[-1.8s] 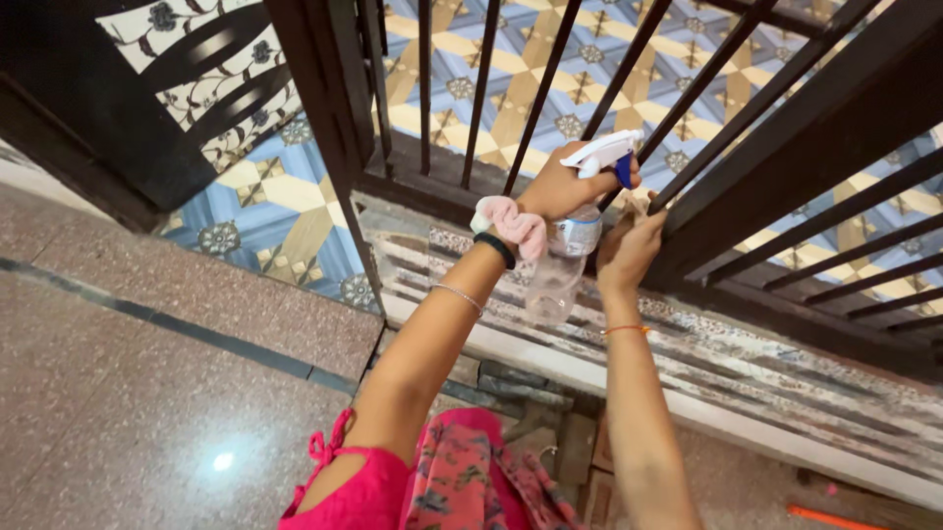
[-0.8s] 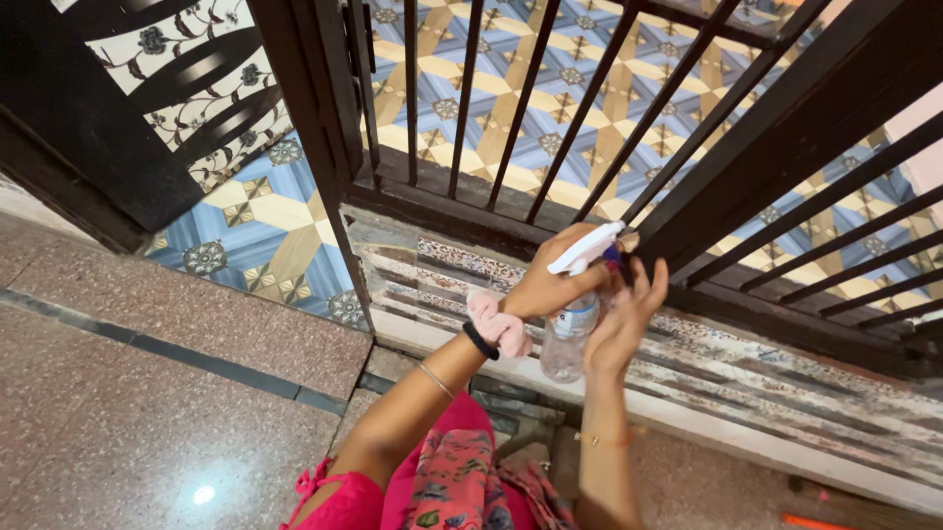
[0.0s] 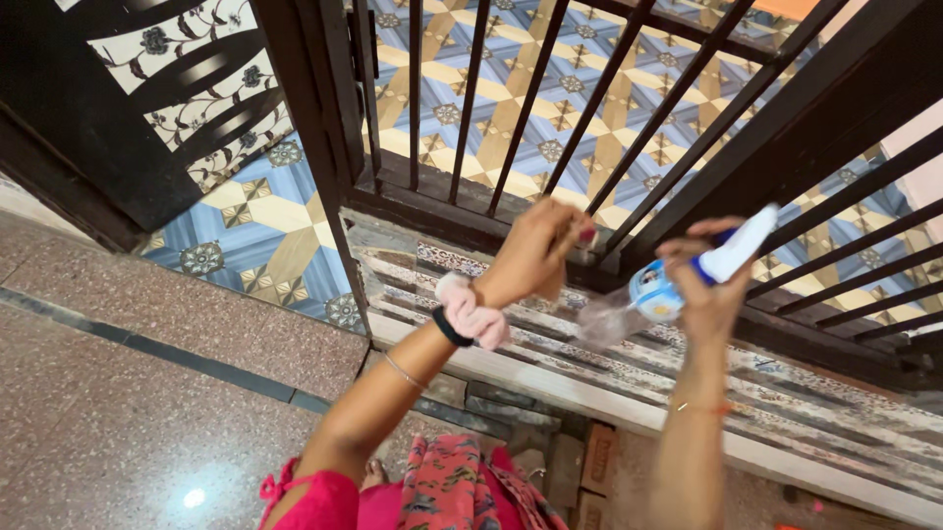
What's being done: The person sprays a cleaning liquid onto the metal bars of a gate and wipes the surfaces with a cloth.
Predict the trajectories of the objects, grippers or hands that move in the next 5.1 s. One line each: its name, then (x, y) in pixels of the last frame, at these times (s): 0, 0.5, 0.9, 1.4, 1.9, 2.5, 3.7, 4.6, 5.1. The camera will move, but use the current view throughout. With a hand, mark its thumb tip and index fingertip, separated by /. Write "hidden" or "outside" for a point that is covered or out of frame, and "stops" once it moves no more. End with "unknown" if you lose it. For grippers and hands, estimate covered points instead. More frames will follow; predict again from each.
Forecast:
clear spray bottle with blue label: (660, 291) (738, 247) (736, 245) (733, 250) (731, 247) (743, 251) (729, 244) (734, 248) (733, 251)
small beige cloth: (560, 265) (746, 114) (747, 96) (701, 101) (659, 106) hidden hidden hidden hidden
left hand: (582, 230)/(588, 220) (734, 175)/(778, 139) (723, 146)/(772, 101) (630, 250)/(659, 229) (630, 164)/(666, 138) (644, 177)/(685, 145) (607, 191)/(643, 164) (565, 248)/(599, 233) (590, 274)/(606, 242)
right hand: (676, 262)/(713, 226) (762, 232)/(799, 186) (761, 235)/(795, 185) (754, 231)/(794, 187) (758, 230)/(796, 189) (772, 235)/(804, 186) (755, 227)/(787, 181) (765, 235)/(789, 198) (762, 232)/(799, 196)

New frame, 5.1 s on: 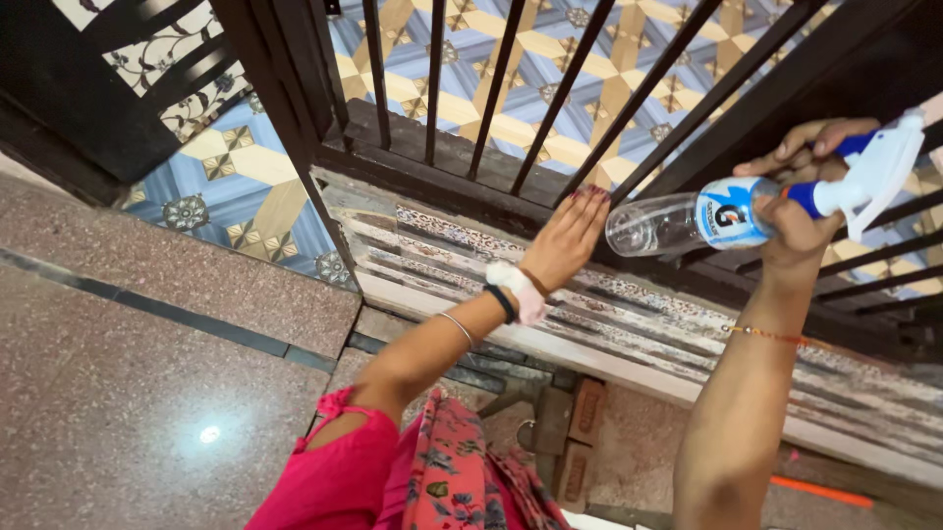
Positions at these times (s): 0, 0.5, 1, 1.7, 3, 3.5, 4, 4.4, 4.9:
clear spray bottle with blue label: (740, 212) (752, 208) (748, 214) (760, 206) (650, 176) (652, 175) (647, 179) (638, 172) (635, 164)
small beige cloth: hidden hidden (527, 196) (531, 187) hidden (571, 125) (542, 142) (520, 154) hidden
left hand: (584, 233)/(603, 198) (600, 226)/(600, 194) (546, 216)/(560, 177) (558, 203)/(568, 179) (616, 104)/(663, 72) (583, 167)/(615, 135) (530, 223)/(559, 203) (507, 206)/(530, 174) (527, 190)/(534, 166)
right hand: (774, 191)/(821, 150) (784, 185)/(832, 147) (787, 197)/(827, 160) (772, 194)/(802, 148) (673, 160)/(706, 118) (677, 161)/(709, 118) (669, 158)/(701, 119) (670, 152)/(697, 112) (669, 149)/(694, 106)

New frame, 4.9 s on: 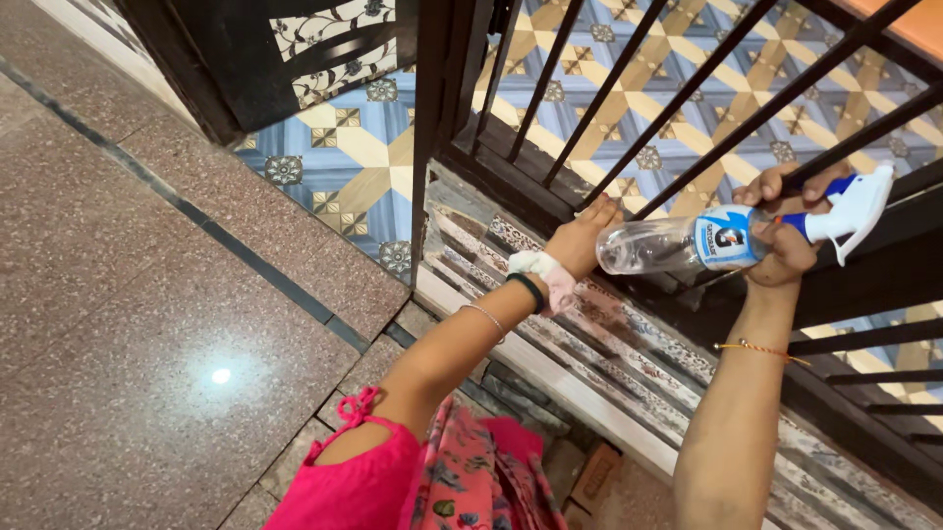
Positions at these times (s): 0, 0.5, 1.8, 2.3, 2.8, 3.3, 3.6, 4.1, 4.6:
clear spray bottle with blue label: (728, 237) (727, 246) (735, 247) (735, 248) (734, 246) (737, 247) (733, 250) (740, 251) (749, 254)
small beige cloth: hidden hidden (552, 205) (579, 193) (577, 199) (756, 47) (668, 130) (582, 212) (717, 9)
left hand: (607, 233)/(619, 213) (578, 249)/(618, 215) (558, 236)/(578, 205) (565, 224)/(583, 198) (570, 219)/(580, 209) (769, 78)/(752, 54) (692, 152)/(666, 148) (585, 216)/(595, 201) (732, 39)/(706, 26)
right hand: (767, 232)/(804, 199) (764, 236)/(803, 206) (775, 242)/(811, 209) (775, 240)/(811, 212) (774, 242)/(806, 212) (779, 242)/(814, 215) (774, 245)/(808, 218) (783, 247)/(819, 221) (794, 252)/(833, 232)

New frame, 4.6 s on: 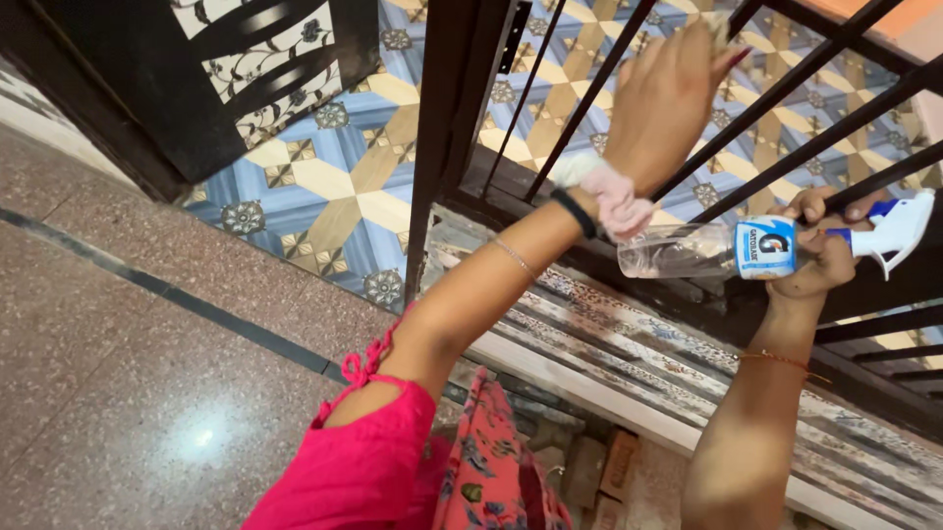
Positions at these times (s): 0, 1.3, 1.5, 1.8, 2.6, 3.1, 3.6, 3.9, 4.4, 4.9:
clear spray bottle with blue label: (765, 247) (767, 251) (771, 252) (777, 252) (766, 251) (770, 251) (779, 257) (783, 255) (776, 260) (774, 258)
small beige cloth: (718, 29) (597, 244) (586, 248) (567, 208) (516, 200) (599, 41) (661, 140) (650, 60) hidden hidden
left hand: (738, 57)/(707, 46) (576, 251)/(594, 220) (565, 254)/(581, 226) (548, 233)/(564, 204) (525, 231)/(560, 192) (597, 105)/(652, 56) (632, 104)/(650, 58) (633, 99)/(637, 32) (612, 102)/(666, 50) (624, 81)/(689, 46)
right hand: (809, 240)/(843, 215) (816, 237)/(846, 214) (819, 242)/(844, 219) (824, 240)/(850, 222) (813, 237)/(844, 218) (814, 240)/(846, 219) (825, 246)/(856, 226) (829, 244)/(863, 225) (824, 249)/(857, 229) (822, 246)/(853, 224)

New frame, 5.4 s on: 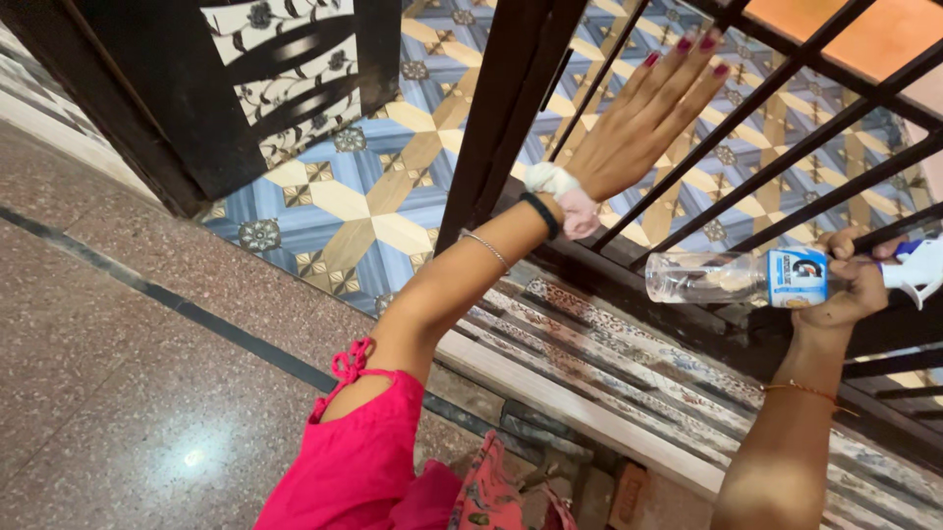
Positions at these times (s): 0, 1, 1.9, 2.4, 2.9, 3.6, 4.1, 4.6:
clear spray bottle with blue label: (796, 277) (793, 277) (778, 283) (778, 274) (777, 277) (781, 284) (788, 286) (790, 281)
small beige cloth: hidden hidden (624, 45) (528, 195) (492, 281) (484, 215) (495, 204) (498, 214)
left hand: (655, 105)/(716, 67) (558, 233)/(570, 186) (614, 48)/outside (524, 199)/(528, 175) (487, 282)/(487, 264) (488, 215)/(473, 203) (486, 230)/(501, 209) (489, 237)/(495, 228)
right hand: (842, 266)/(872, 250) (847, 264)/(866, 250) (828, 273)/(855, 257) (826, 264)/(848, 253) (827, 264)/(856, 250) (832, 272)/(837, 269) (834, 276)/(838, 281) (832, 270)/(835, 280)

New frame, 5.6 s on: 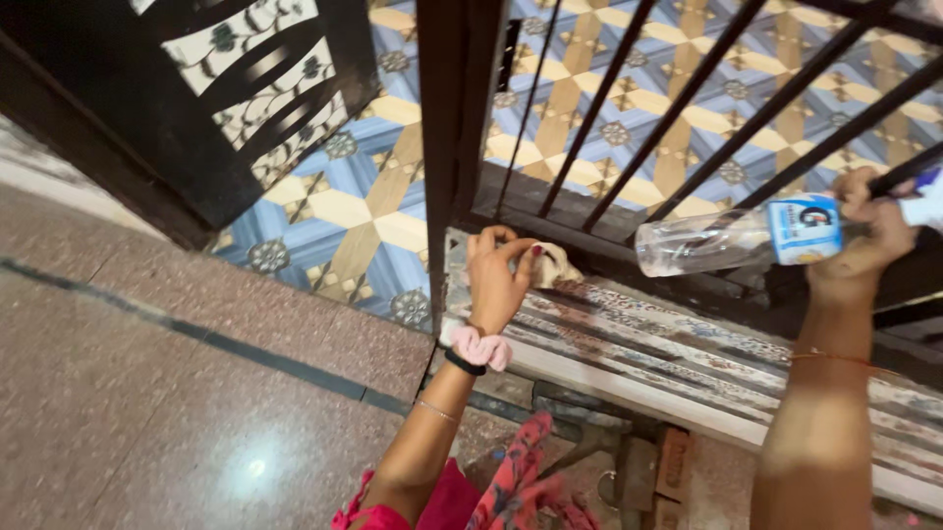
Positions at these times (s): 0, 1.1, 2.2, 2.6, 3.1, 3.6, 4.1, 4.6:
clear spray bottle with blue label: (800, 230) (787, 235) (784, 211) (753, 207) (749, 207) (755, 204) (759, 202) (822, 213)
small beige cloth: (551, 265) (526, 228) hidden hidden hidden hidden hidden hidden
left hand: (530, 250)/(528, 242) (515, 238)/(524, 226) (522, 232)/(525, 214) (590, 259)/(596, 244) (714, 302)/(731, 277) (718, 292)/(731, 275) (728, 313)/(731, 272) (671, 276)/(658, 262)
right hand: (853, 209)/(876, 201) (837, 215)/(859, 199) (841, 185)/(862, 176) (804, 179)/(846, 154) (798, 179)/(836, 145) (806, 173)/(840, 148) (808, 172)/(839, 153) (887, 187)/(932, 159)

